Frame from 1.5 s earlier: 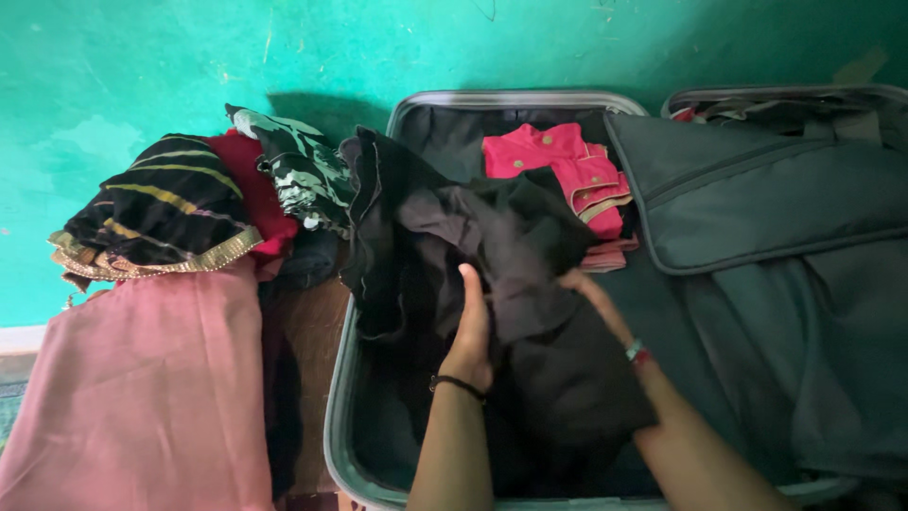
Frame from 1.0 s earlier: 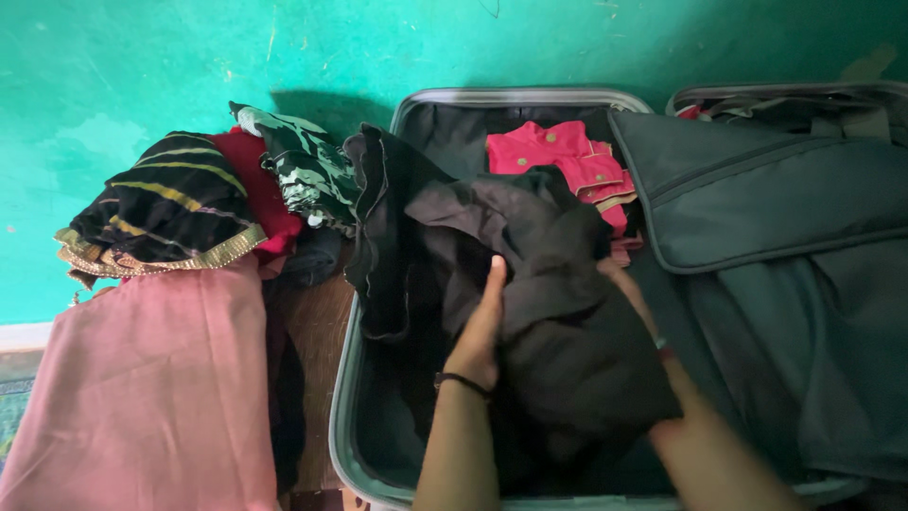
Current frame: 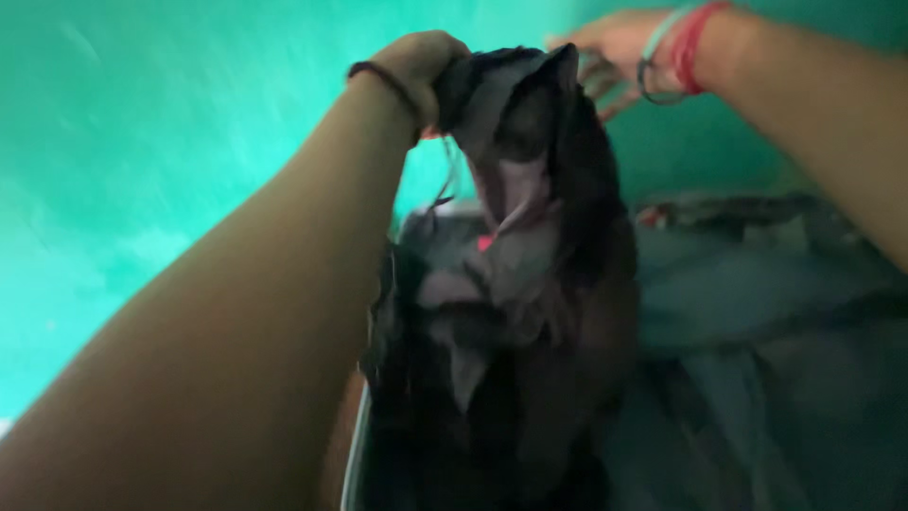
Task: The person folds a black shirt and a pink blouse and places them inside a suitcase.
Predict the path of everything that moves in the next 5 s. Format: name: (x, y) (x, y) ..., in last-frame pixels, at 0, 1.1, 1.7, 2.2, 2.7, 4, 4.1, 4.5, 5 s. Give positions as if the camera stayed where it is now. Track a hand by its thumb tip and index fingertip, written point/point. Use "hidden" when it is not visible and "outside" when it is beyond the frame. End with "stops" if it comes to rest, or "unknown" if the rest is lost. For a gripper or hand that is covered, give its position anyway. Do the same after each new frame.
black garment with drawstring: (518, 277) (535, 212) (524, 204) (515, 196) (509, 210) (513, 226) (511, 226) (508, 237) (503, 243)
left hand: (472, 62)/(476, 74) (570, 15)/(546, 43) (528, 17)/(530, 27) outside (439, 43)/(448, 32) (434, 46)/(440, 40) (433, 24)/(437, 41) (477, 95)/(421, 59) (357, 113)/(345, 107)
right hand: (547, 66)/(550, 77) outside/(544, 34) (555, 0)/(547, 22) (580, 2)/(569, 11) outside/(577, 4) (620, 10)/(617, 9) (599, 15)/(613, 16) (585, 28)/(606, 31) (645, 28)/(635, 20)

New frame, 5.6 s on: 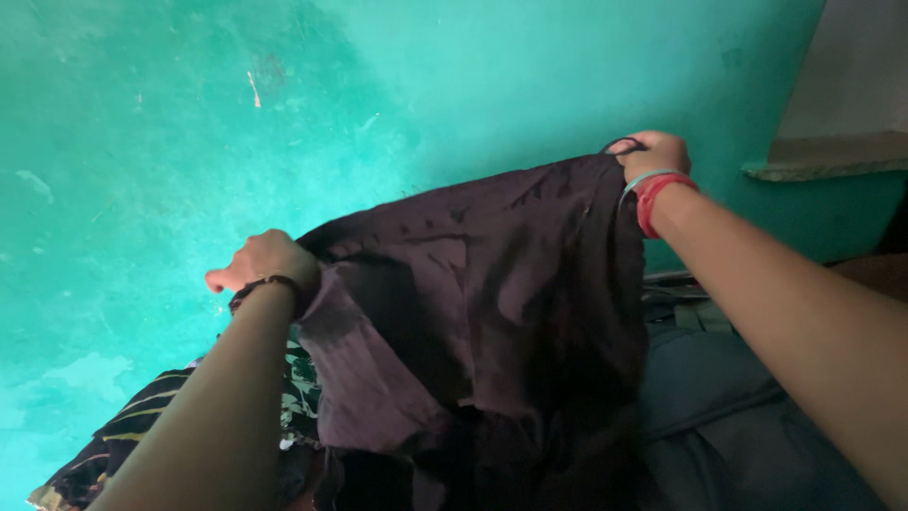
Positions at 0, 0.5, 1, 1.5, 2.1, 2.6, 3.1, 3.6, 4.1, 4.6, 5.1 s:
black garment with drawstring: (475, 355) (464, 368) (469, 367) (475, 366) (469, 360) (461, 361) (461, 353) (473, 346) (484, 324) (504, 326) (511, 341)
left hand: (297, 263)/(286, 261) (263, 248)/(238, 254) (276, 248)/(255, 266) (417, 168)/(412, 179) (476, 164)/(477, 171) (470, 190)/(444, 172) (465, 175)/(460, 162) (490, 192)/(453, 163) (501, 173)/(462, 128) (534, 213)/(498, 205) (537, 269)/(518, 255)
right hand: (623, 154)/(616, 152) (593, 210)/(591, 209) (606, 202)/(612, 206) (512, 156)/(518, 168) (487, 160)/(483, 169) (476, 169)/(465, 162) (486, 184)/(477, 121) (495, 137)/(492, 142) (519, 88)/(540, 106) (557, 84)/(584, 106) (577, 89)/(605, 106)

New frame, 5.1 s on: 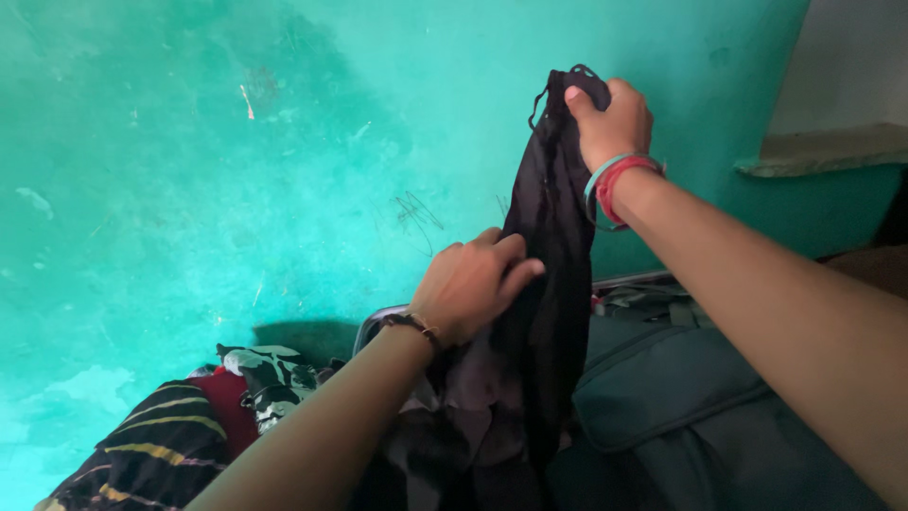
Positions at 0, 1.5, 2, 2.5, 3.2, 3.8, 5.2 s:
black garment with drawstring: (511, 341) (479, 344) (464, 307) (466, 343) (466, 343) (443, 296) (471, 267)
left hand: (534, 269)/(515, 256) (461, 217)/(441, 229) (409, 168)/(414, 183) (447, 190)/(436, 216) (478, 195)/(473, 212) (463, 147)/(440, 150) (396, 144)/(396, 163)

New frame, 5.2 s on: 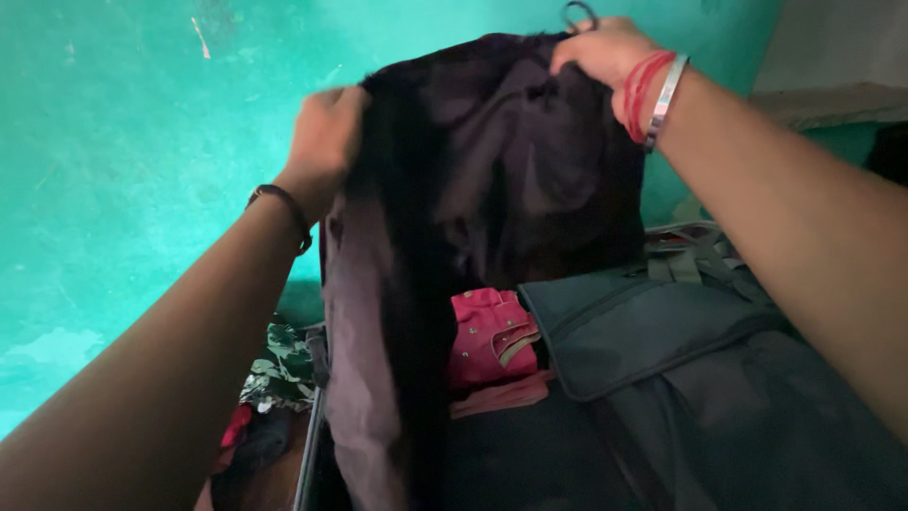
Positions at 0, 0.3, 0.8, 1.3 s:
black garment with drawstring: (447, 227) (442, 265) (448, 264) (443, 187)
left hand: (366, 97)/(367, 118) (421, 137)/(407, 174) (452, 154)/(432, 162) (438, 74)/(417, 73)
right hand: (553, 58)/(559, 54) (462, 125)/(456, 112) (463, 161)/(467, 152) outside

